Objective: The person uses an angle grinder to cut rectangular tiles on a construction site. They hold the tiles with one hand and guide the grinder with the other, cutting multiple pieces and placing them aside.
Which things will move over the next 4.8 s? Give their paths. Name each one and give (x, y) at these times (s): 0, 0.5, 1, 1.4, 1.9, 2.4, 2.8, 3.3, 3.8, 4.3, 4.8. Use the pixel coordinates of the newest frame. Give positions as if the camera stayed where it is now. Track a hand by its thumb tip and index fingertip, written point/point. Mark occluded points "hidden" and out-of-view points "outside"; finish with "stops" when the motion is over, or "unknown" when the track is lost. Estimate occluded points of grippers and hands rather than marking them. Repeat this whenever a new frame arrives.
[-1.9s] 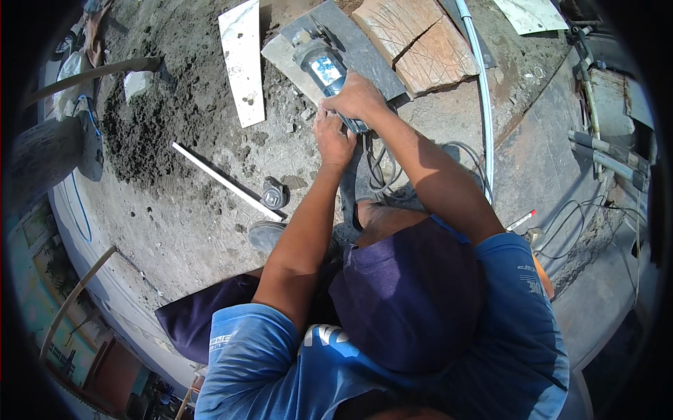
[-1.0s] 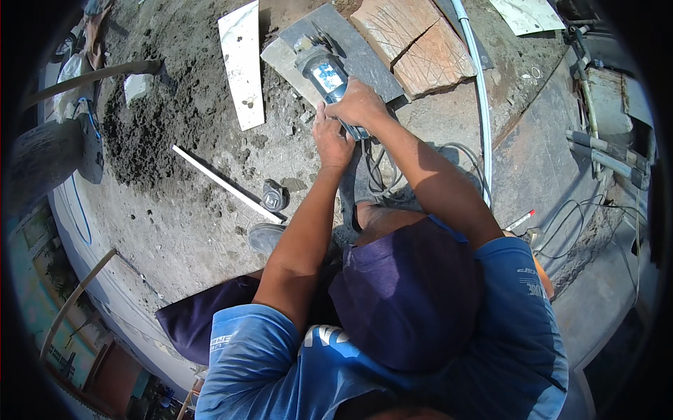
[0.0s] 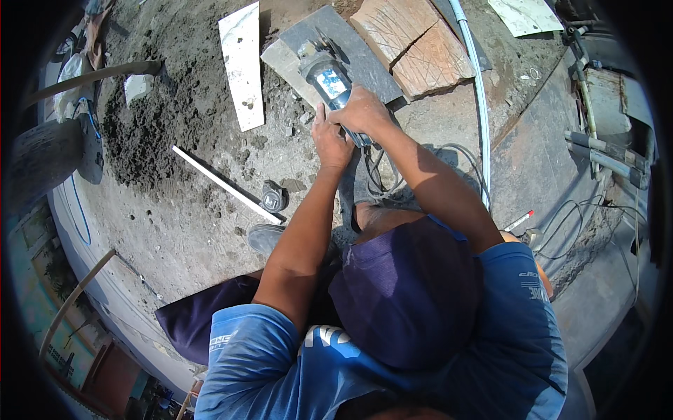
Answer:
blue angle grinder: (330, 82) (331, 84) (334, 86) (336, 88) (337, 91) (339, 94) (341, 97) (342, 99) (346, 103) (347, 105) (349, 108)

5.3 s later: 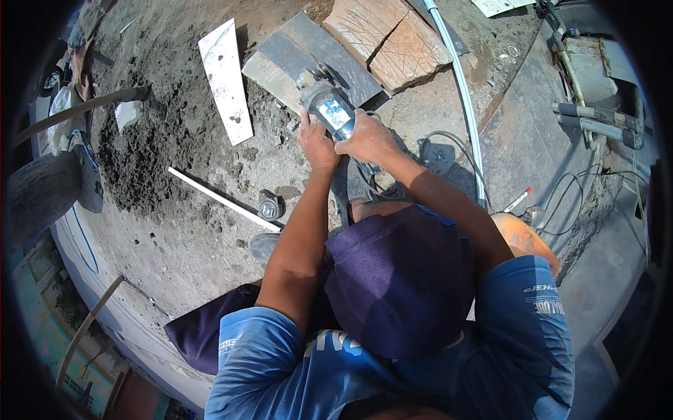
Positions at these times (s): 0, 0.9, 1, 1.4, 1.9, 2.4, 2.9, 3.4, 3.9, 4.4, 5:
blue angle grinder: (333, 112) (337, 117) (337, 117) (340, 119) (342, 122) (345, 126) (348, 131) (351, 134) (356, 140) (362, 146) (406, 112)
left hand: (331, 130)/(328, 118) (330, 131)/(328, 120) (330, 131)/(328, 121) (331, 131)/(326, 125) (332, 131)/(326, 128) (332, 131)/(326, 127) (333, 130)/(325, 120) (331, 133)/(321, 117) (328, 136)/(321, 115) (329, 129)/(322, 108) (346, 121)/(323, 106)

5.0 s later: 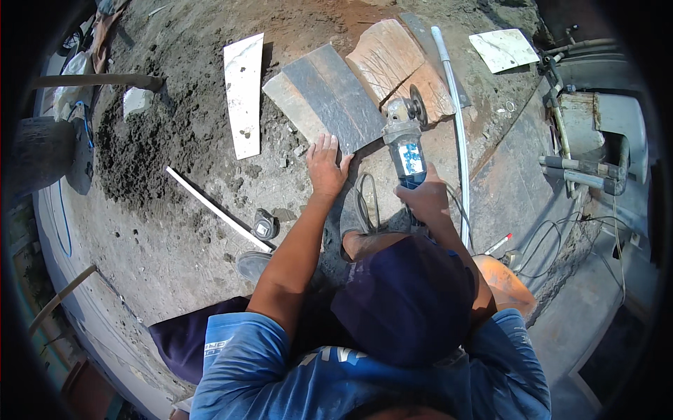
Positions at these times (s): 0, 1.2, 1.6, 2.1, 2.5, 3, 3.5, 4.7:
blue angle grinder: (409, 155) (405, 120) (426, 104) (445, 106) (441, 101) (442, 100) (441, 106) (319, 110)
gray tile strip: (321, 103) (321, 103) (326, 90) (328, 96) (272, 129) (263, 128) stops
gray tile strip: (348, 94) (348, 94) (348, 94) (348, 94) (348, 94) (348, 94) (346, 93) (300, 122)
left hand: (350, 156)/(332, 137) (362, 149)/(344, 133) (344, 117)/(327, 107) (306, 97)/(282, 82) (220, 160)/(225, 159) (230, 128)/(234, 107) (331, 94)/(346, 80) (306, 133)/(283, 105)
right hand: (397, 189)/(420, 169) (409, 141)/(426, 117) (425, 129)/(449, 106) (429, 129)/(455, 114) (423, 122)/(448, 109) (422, 122)/(448, 112) (418, 127)/(445, 116) (329, 142)/(346, 114)

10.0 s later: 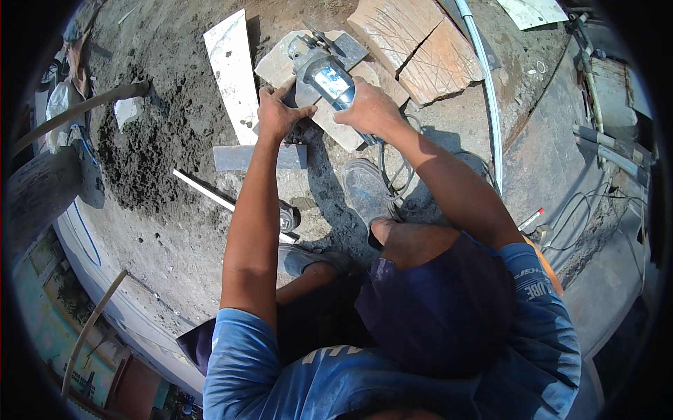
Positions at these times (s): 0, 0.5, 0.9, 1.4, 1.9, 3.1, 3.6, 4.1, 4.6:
blue angle grinder: (331, 81) (334, 85) (334, 85) (338, 87) (337, 87) (347, 97) (354, 102) (350, 97) (334, 81)
right hand: (342, 117)/(359, 90) (344, 121)/(363, 93) (345, 121)/(363, 94) (348, 125)/(367, 97) (350, 125)/(367, 93) (361, 132)/(376, 100) (367, 138)/(382, 108) (363, 134)/(379, 101) (347, 119)/(363, 93)

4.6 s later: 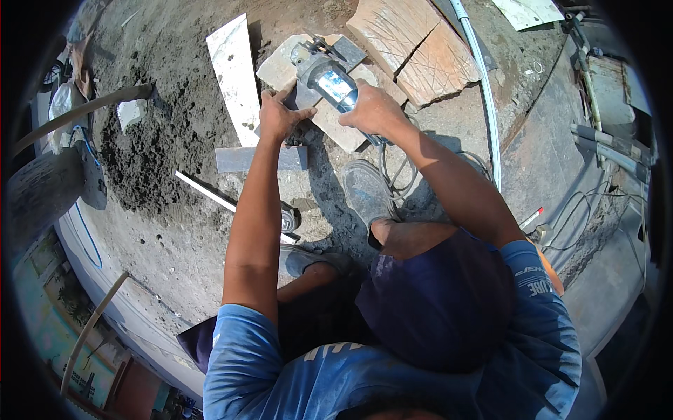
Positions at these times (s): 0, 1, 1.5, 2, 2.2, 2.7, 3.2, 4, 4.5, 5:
blue angle grinder: (333, 84) (350, 102) (383, 104) (426, 52) (426, 53) (393, 48) (314, 41) stops
gray tile strip: (305, 96) (304, 94) (319, 81) (346, 70) (346, 69) (302, 73) (294, 64) stops
small gray tile offcut: hidden hidden (357, 46) (383, 39) stops
left hand: (314, 114)/(291, 83) (313, 114)/(293, 83) (320, 111)/(299, 79) (349, 92)/(330, 63) (348, 91)/(328, 61) (311, 93)/(286, 67) (305, 77)/(278, 56) stops
right hand: (346, 121)/(361, 95) (364, 138)/(379, 104) (387, 141)/(405, 107) (431, 82)/(450, 61) (430, 82)/(447, 66) (393, 82)/(410, 55) (330, 72)/(343, 48) (318, 68)/(331, 47) (320, 70)/(333, 49) (321, 71)/(336, 51)

